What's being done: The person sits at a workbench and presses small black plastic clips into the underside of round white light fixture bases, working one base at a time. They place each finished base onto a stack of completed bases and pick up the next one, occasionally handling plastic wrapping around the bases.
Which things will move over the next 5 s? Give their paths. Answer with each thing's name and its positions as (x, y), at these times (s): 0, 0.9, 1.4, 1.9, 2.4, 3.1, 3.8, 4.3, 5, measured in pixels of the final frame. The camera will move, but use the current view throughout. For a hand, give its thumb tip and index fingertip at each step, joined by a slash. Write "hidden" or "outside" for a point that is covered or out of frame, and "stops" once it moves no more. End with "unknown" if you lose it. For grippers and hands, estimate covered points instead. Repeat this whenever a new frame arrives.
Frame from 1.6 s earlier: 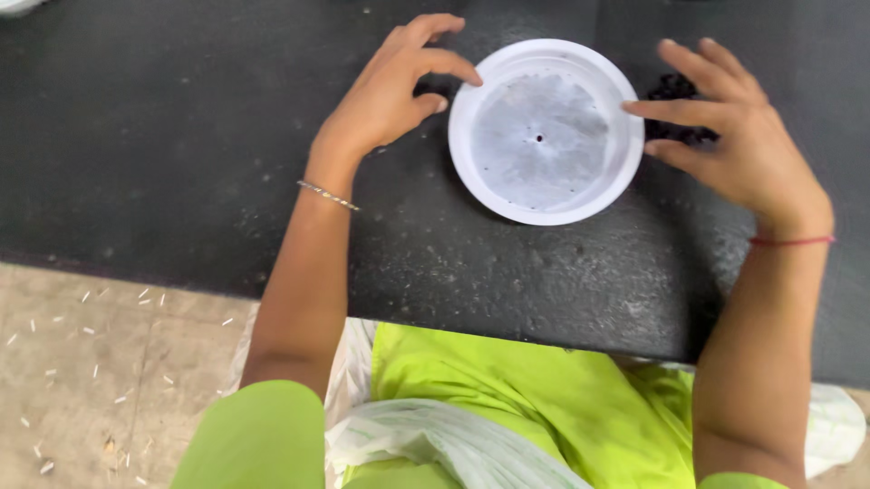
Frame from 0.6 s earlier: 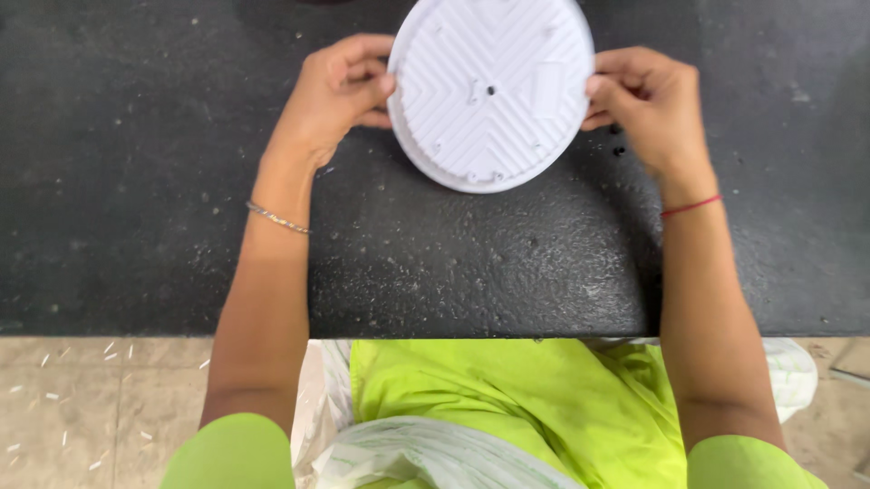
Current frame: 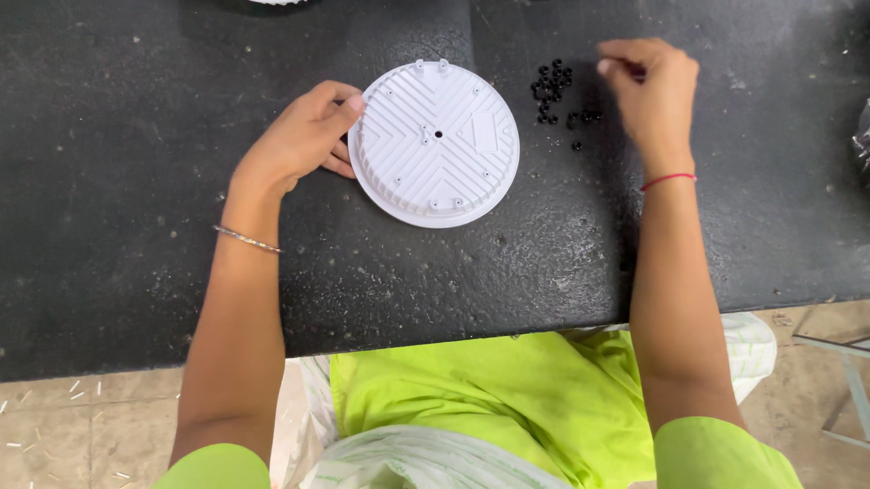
small black plastic clip: hidden hidden hidden hidden hidden (574, 93) (427, 142) (426, 144) hidden
right hand: (612, 66)/(610, 44) (589, 88)/(588, 71) (604, 93)/(604, 74) (598, 98)/(600, 76) (614, 89)/(610, 67) (585, 101)/(584, 80) (438, 151)/(430, 131) (441, 153)/(431, 132) (454, 159)/(428, 147)

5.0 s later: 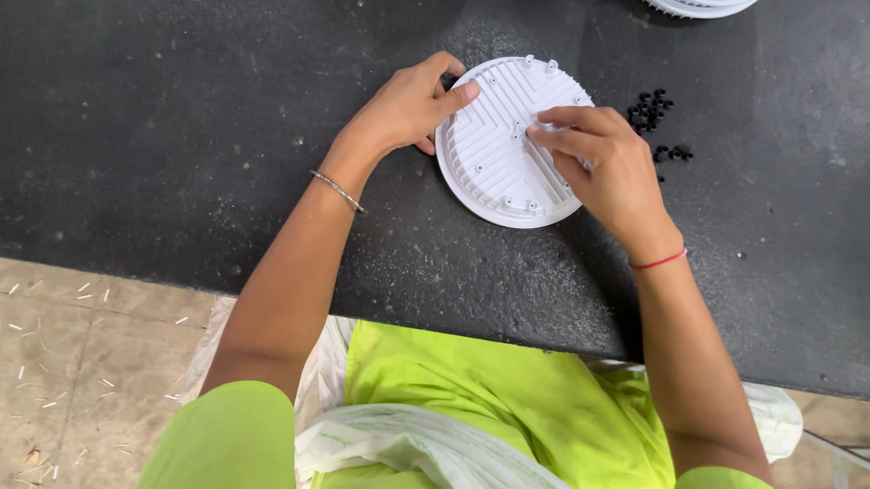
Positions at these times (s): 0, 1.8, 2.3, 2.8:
right hand: (554, 152)/(534, 133) (778, 117)/(769, 75) (773, 119)/(763, 81) (767, 118)/(754, 81)

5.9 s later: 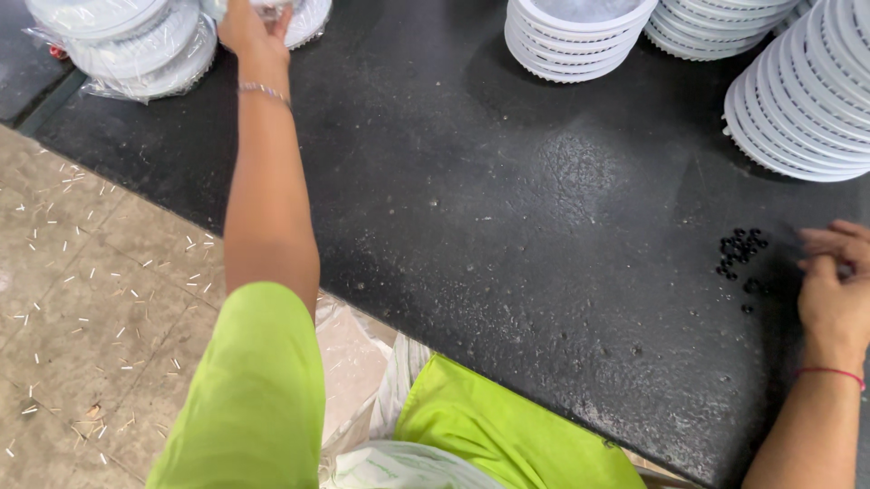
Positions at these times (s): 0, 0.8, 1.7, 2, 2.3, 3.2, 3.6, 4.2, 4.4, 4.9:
round white light fixture base: (258, 8) (599, 97) (666, 195) (640, 201) (661, 248) (657, 207) (625, 214) (613, 206) (613, 208) (604, 218)
clear plastic bag: (258, 9) (609, 102) (687, 198) (657, 210) (670, 258) (663, 216) (641, 219) (632, 210) (639, 213) (620, 221)
left hand: outside (568, 123)/(555, 58) (697, 268)/(721, 175) (650, 180)/(631, 128) (665, 228)/(657, 164) (673, 221)/(671, 156) (681, 244)/(701, 215) (672, 200)/(668, 197) (665, 189)/(659, 188) (669, 221)/(675, 219)
right hand: (824, 248)/(808, 242) (737, 245)/(735, 220) (690, 257)/(755, 185) (723, 253)/(726, 203) (752, 235)/(721, 203) (694, 260)/(759, 192) (679, 266)/(711, 206) (660, 260)/(685, 213) (660, 262)/(679, 222) (682, 253)/(701, 250)

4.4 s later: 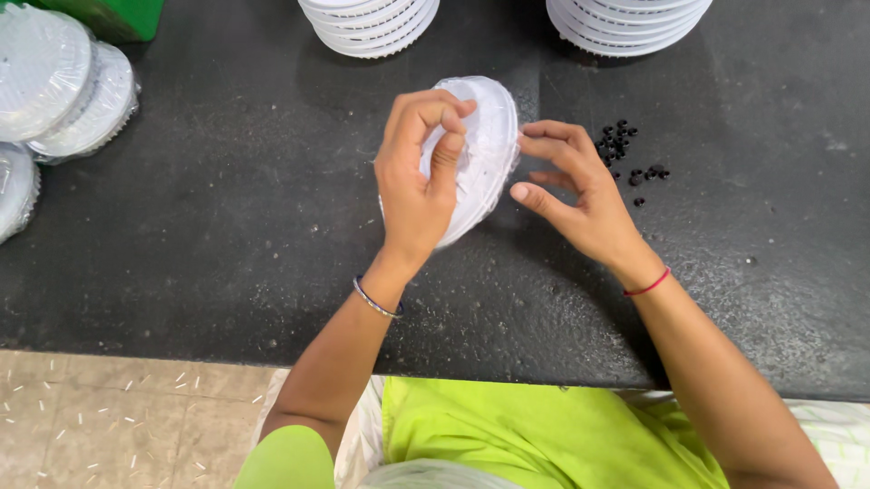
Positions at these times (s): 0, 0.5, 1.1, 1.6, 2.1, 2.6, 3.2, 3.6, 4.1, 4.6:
round white light fixture base: (449, 160) (458, 171) (465, 178) (463, 189) (467, 199) stops
clear plastic bag: (451, 160) (459, 172) (479, 180) (481, 194) (488, 202) (476, 194) (488, 191) (499, 194) (499, 195) (496, 182)
left hand: (462, 125)/(457, 127) (498, 152)/(499, 149) (499, 161)/(501, 158) (522, 184)/(512, 173) (521, 162)/(512, 158) (526, 170)/(517, 168) (418, 94)/(414, 92) (381, 85)/(375, 84) (398, 103)/(378, 111) (394, 113)/(392, 116)
right hand: (515, 194)/(517, 146) (537, 175)/(550, 164) (559, 169)/(558, 173) (568, 171)/(555, 162) (593, 147)/(595, 152) (533, 202)/(532, 143) (549, 206)/(567, 119) (575, 197)/(565, 184) (594, 176)/(571, 164) (555, 179)/(551, 177)

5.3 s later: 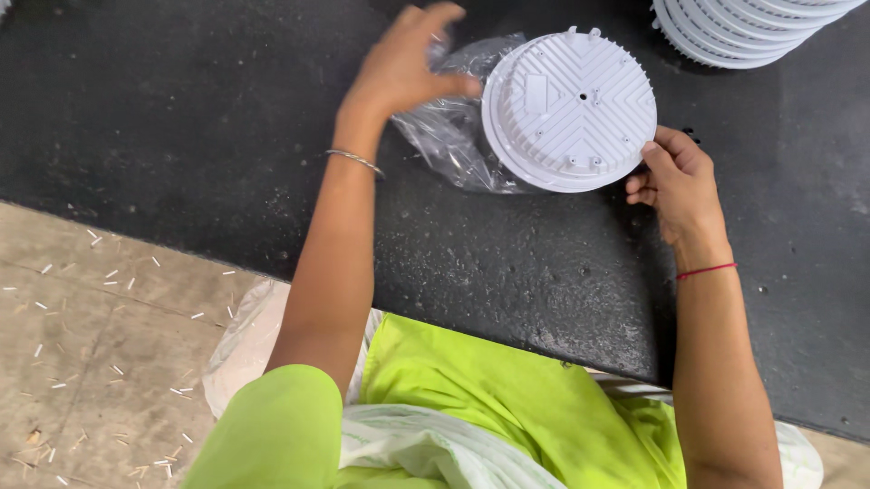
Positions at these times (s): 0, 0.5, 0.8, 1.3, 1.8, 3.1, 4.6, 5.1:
round white light fixture base: (574, 106) (571, 120) (559, 125) (543, 129) stops
round white light fixture base: hidden (566, 136) (552, 140) (538, 138) stops
clear plastic bag: (455, 125) (425, 57) (453, 46) (425, 49) (413, 56) (419, 47) (431, 39) (436, 58)
small black plastic clip: hidden hidden hidden hidden (688, 142) (625, 104) (543, 110) (545, 115)
left hand: (466, 85)/(447, 18) (393, 33)/(395, 20) (422, 34)/(402, 32) (435, 62)/(436, 39) (435, 54)/(445, 40) (439, 35)/(437, 30) (465, 39)/(441, 14) (445, 54)/(475, 53)
right hand: (649, 143)/(636, 135) (650, 142)/(637, 128) (639, 146)/(626, 131) (783, 124)/(792, 108) (695, 152)/(700, 139) (635, 121)/(637, 99) (589, 126)/(552, 114) (607, 144)/(592, 108)

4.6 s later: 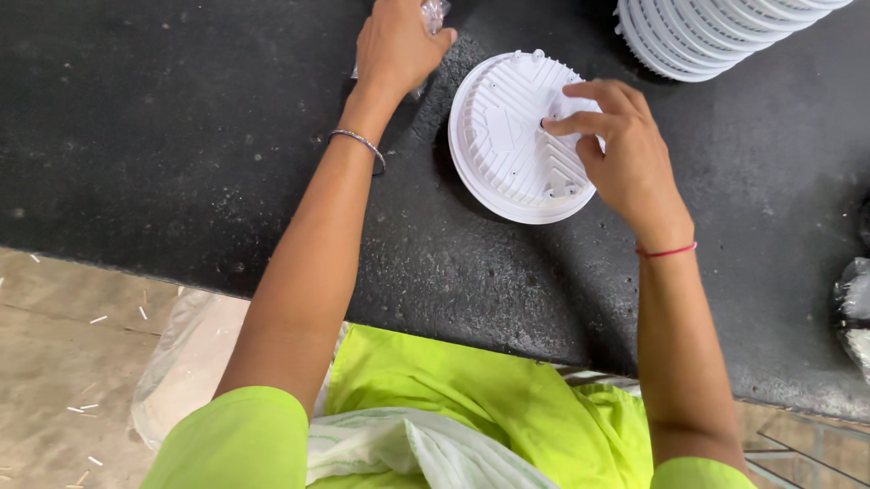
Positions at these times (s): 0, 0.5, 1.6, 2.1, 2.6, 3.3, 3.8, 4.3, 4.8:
round white light fixture base: (530, 134) (530, 134) outside outside outside hidden hidden hidden hidden
clear plastic bag: (415, 30) (427, 55) (393, 37) (388, 26) (389, 27) (398, 37) (408, 48) (421, 54) (436, 61)
small black plastic clip: (542, 124) (544, 129) outside hidden hidden hidden hidden hidden hidden
left hand: (452, 34)/(427, 4) (436, 52)/(470, 55) (421, 26)/(439, 18) (419, 21)/(435, 4) (421, 20)/(436, 8) (437, 30)/(449, 24) (443, 41)/(436, 30) unknown
right hand: (585, 142)/(551, 128) (603, 162)/(592, 125) (643, 74)/(658, 48) outside outside (625, 148)/(622, 134) (628, 172)/(631, 158) (579, 222)/(588, 188) (533, 233)/(531, 207)

